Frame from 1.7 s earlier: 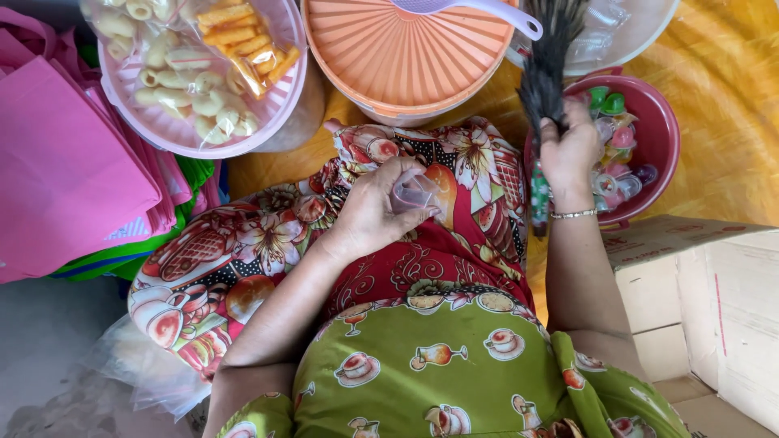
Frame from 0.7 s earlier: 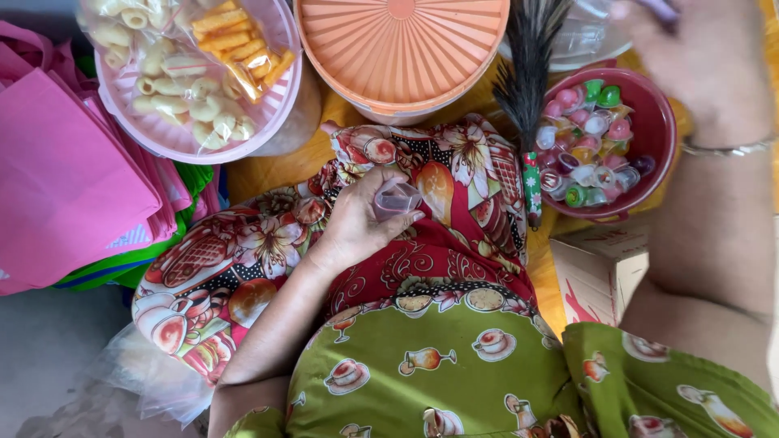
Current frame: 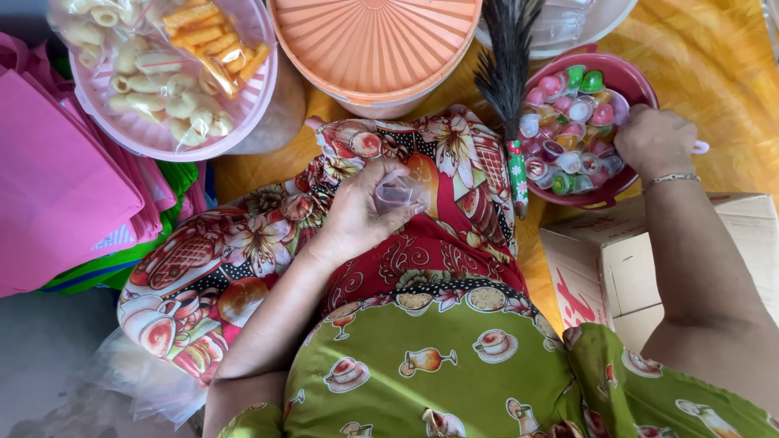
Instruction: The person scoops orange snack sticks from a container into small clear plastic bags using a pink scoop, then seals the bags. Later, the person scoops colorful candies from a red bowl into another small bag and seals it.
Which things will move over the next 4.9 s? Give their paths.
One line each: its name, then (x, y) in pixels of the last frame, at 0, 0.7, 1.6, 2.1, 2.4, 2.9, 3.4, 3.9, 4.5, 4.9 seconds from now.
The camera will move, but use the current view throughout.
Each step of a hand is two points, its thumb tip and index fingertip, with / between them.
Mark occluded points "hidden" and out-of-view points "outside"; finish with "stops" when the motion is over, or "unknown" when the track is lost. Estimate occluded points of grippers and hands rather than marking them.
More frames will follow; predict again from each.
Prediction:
lilac plastic scoop: (621, 112) (610, 128) (656, 112) (683, 103) (683, 106) (673, 122) (606, 91) (590, 108) (669, 58) (702, 43)
small clear plastic bag: (399, 193) (411, 196) (545, 114) (596, 106) (598, 118) (575, 95) (564, 79) (549, 83) (579, 95) (557, 71)
pink jelly cup: hidden hidden (625, 103) (623, 107) (611, 119) hidden hidden hidden hidden (539, 123)
pink jelly cup: hidden hidden hidden hidden hidden hidden (589, 98) (582, 99) (676, 43) (639, 54)
left hand: (415, 208)/(407, 174) (428, 211)/(419, 179) (555, 144)/(552, 86) (591, 134)/(606, 64) (586, 145)/(608, 78) (578, 119)/(586, 72) (579, 101)/(574, 47) (565, 102)/(556, 55) (580, 122)/(578, 66) (575, 84)/(576, 47)
right hand: (633, 125)/(634, 124) (628, 133)/(617, 140) (687, 128)/(676, 130) (725, 119)/(703, 128) (723, 126)/(701, 131) (701, 142)/(692, 145) (624, 123)/(620, 107) (603, 121)/(599, 116) (693, 84)/(683, 83) (722, 73)/(711, 79)

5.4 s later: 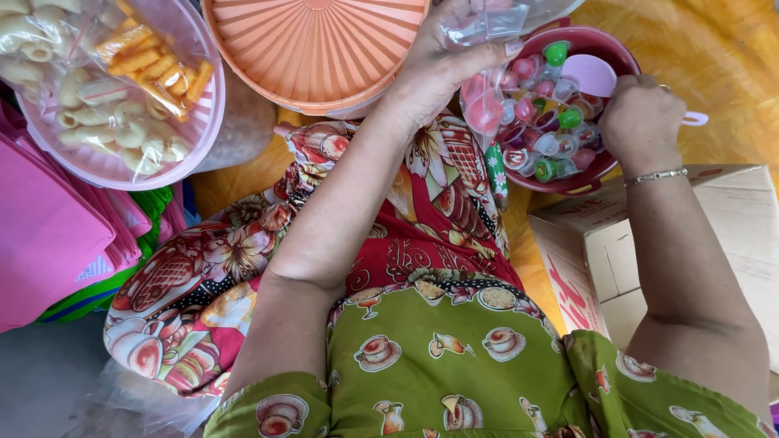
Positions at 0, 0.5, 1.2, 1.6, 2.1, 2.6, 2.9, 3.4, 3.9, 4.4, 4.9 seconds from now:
lilac plastic scoop: (595, 78) (580, 95) (574, 72) (570, 78) (599, 84) (592, 63) (602, 63) (548, 113) (538, 124) (548, 125) (549, 119)
small clear plastic bag: (489, 55) (482, 70) (478, 77) (474, 78) (472, 79) (476, 85) (483, 89) (477, 91) (473, 96) (467, 96) (464, 101)
pink jelly cup: (484, 117) (477, 128) (472, 134) (467, 134) hidden hidden hidden hidden hidden hidden hidden
pink jelly cup: (477, 91) (470, 108) (465, 118) hidden hidden hidden hidden hidden hidden hidden hidden
left hand: (517, 53)/(512, 14) (516, 71)/(501, 39) (511, 82)/(495, 58) (509, 81)/(492, 58) (504, 90)/(486, 61) (506, 98)/(489, 68) (510, 104)/(493, 76) (502, 105)/(488, 79) (500, 110)/(484, 83) (497, 109)/(480, 83) (491, 111)/(475, 88)
right hand: (618, 99)/(626, 98) (610, 105)/(598, 108) (594, 83)/(588, 90) (589, 89)/(578, 93) (622, 90)/(618, 93) (616, 80)/(615, 78) (625, 82)/(626, 83) (574, 122)/(585, 127) (562, 127)/(566, 145) (567, 129)/(563, 130) (567, 124)/(564, 124)

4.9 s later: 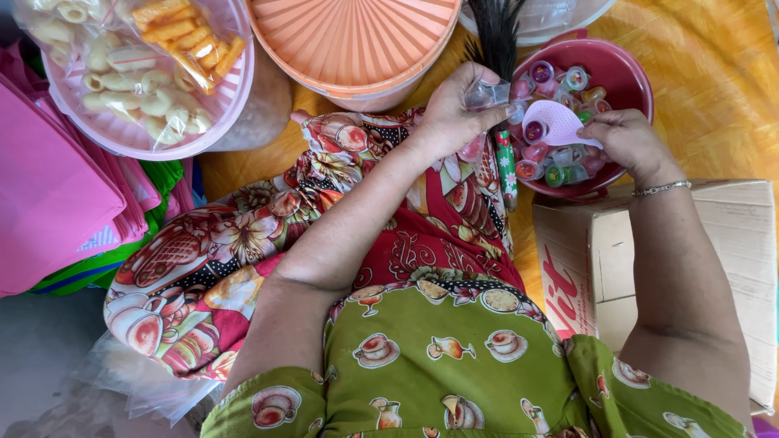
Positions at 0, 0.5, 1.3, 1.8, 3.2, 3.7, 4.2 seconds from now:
lilac plastic scoop: (561, 127) (559, 124) (563, 89) (548, 85) (556, 112) (505, 117) (505, 117)
small clear plastic bag: (486, 100) (482, 102) (501, 112) (497, 110) (467, 91) (449, 87) (417, 98)
purple jelly cup: (534, 130) (538, 127) (547, 103) (512, 89) hidden hidden hidden
left hand: (511, 110)/(497, 88) (508, 113)/(495, 90) (518, 136)/(507, 97) (518, 132)/(503, 92) (497, 99)/(480, 62) (481, 88)/(452, 54) (443, 92)/(411, 66)
right hand: (578, 132)/(575, 132) (579, 131)/(577, 134) (593, 103)/(591, 115) (582, 106)/(589, 117) (571, 133)/(578, 132) (490, 166)/(514, 96) (419, 149)/(427, 117)

